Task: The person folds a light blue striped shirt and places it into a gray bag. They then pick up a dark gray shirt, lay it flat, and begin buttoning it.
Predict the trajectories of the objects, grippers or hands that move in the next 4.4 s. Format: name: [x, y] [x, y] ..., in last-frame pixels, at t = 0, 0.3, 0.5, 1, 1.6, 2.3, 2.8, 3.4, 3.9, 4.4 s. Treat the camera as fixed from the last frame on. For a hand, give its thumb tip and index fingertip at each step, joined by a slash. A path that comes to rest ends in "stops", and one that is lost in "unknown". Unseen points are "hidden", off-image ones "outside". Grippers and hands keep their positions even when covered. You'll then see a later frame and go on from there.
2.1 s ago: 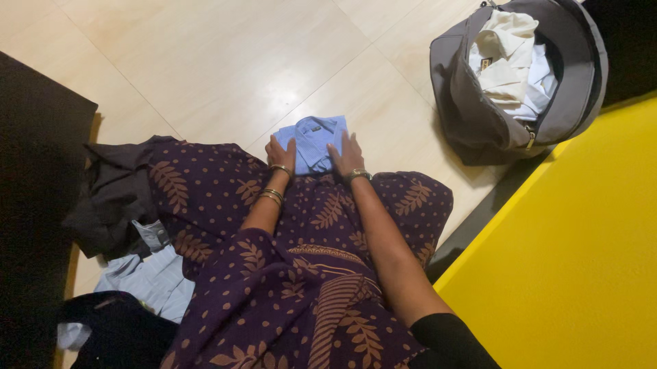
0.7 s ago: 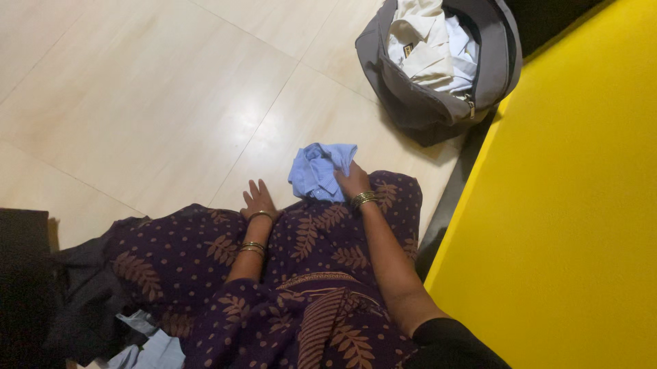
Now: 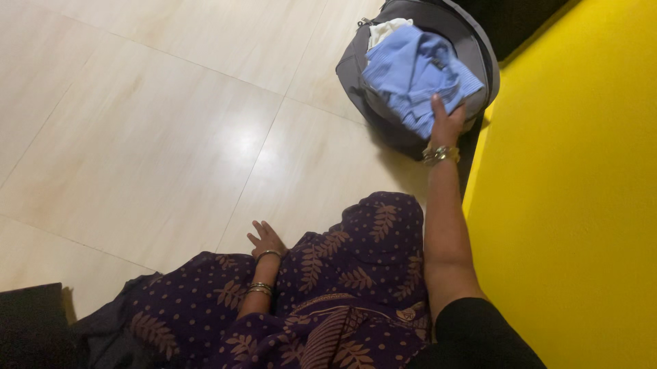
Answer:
light blue striped shirt: [418, 79] [439, 73] [438, 78] [419, 89] stops
dark gray button-up shirt: [101, 333] [101, 333] [101, 333] [101, 333] [101, 333] [101, 333] outside outside [202, 302] [271, 275]
left hand: [286, 249]/[261, 221] [292, 248]/[262, 219] [293, 251]/[262, 220] [289, 244]/[266, 221] [272, 239]/[265, 232] outside [163, 350]/[145, 364] [99, 348]/[107, 351] [326, 340]/[315, 311] [271, 315]/[258, 314]
right hand: [434, 97]/[448, 87] [424, 99]/[442, 75] [412, 106]/[434, 80] [399, 126]/[420, 106] [313, 231]/[313, 219] [315, 232]/[316, 222] [316, 231]/[317, 220] [314, 242]/[310, 229] [316, 263]/[298, 250] [341, 194]/[329, 202]

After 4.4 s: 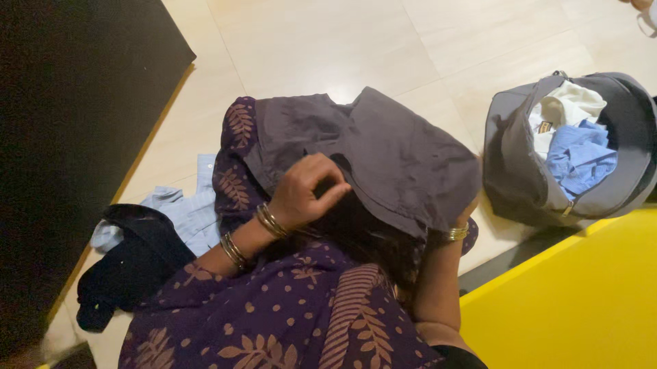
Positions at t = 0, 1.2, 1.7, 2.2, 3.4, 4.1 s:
dark gray button-up shirt: [364, 164] [383, 179] [377, 190] [334, 166] [409, 182] [394, 99]
left hand: [344, 188]/[335, 178] [357, 288]/[408, 316] [222, 125]/[241, 115] [339, 193]/[346, 136] [254, 97]/[255, 95] [380, 61]/outside
right hand: [466, 164]/[446, 161] [375, 192]/[369, 187] [490, 181]/[494, 169] [379, 189]/[384, 160] [653, 236]/outside [511, 105]/[545, 81]

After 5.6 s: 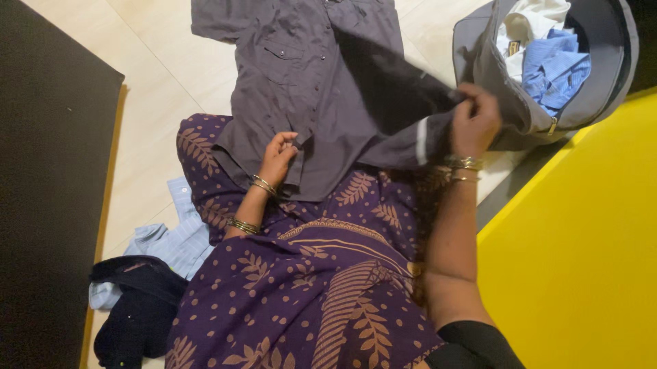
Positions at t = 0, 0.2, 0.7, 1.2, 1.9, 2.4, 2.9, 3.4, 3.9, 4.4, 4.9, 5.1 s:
dark gray button-up shirt: [313, 87] [314, 87] [313, 87] [310, 73] [311, 89] [315, 97] [318, 98] [320, 95] [319, 97] [317, 96] stops
left hand: [295, 149]/[296, 136] [300, 159]/[302, 147] [331, 199]/[329, 168] [276, 140]/[280, 126] [328, 186]/[325, 173] [333, 203]/[318, 186] [327, 175]/[318, 172] [325, 176]/[319, 169] [321, 170]/[316, 164] [325, 160]/[324, 158] [315, 154]/[316, 152] [315, 154]/[315, 153]
right hand: [462, 103]/[461, 93] [400, 109]/[400, 98] [401, 153]/[406, 146] [335, 166]/[355, 173] [448, 137]/[444, 141] [331, 144]/[331, 135] [325, 167]/[332, 150] [328, 171]/[339, 165] [332, 177]/[338, 166] [328, 156]/[331, 153] [332, 153]/[334, 150] [338, 151]/[342, 146]

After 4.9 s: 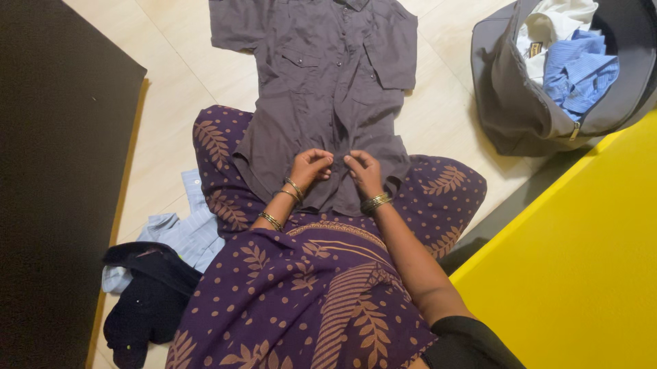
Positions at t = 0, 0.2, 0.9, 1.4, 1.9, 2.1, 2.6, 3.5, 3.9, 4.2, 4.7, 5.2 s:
right hand: [346, 159]/[349, 156] [352, 157]/[357, 153] [341, 166]/[348, 164] [336, 167]/[339, 165] [335, 168]/[338, 165] [333, 167]/[338, 164] [332, 168]/[338, 164] [332, 170]/[337, 165] [333, 170]/[338, 166] [335, 165]/[338, 163] [334, 168]/[339, 165] [329, 171]/[337, 163]

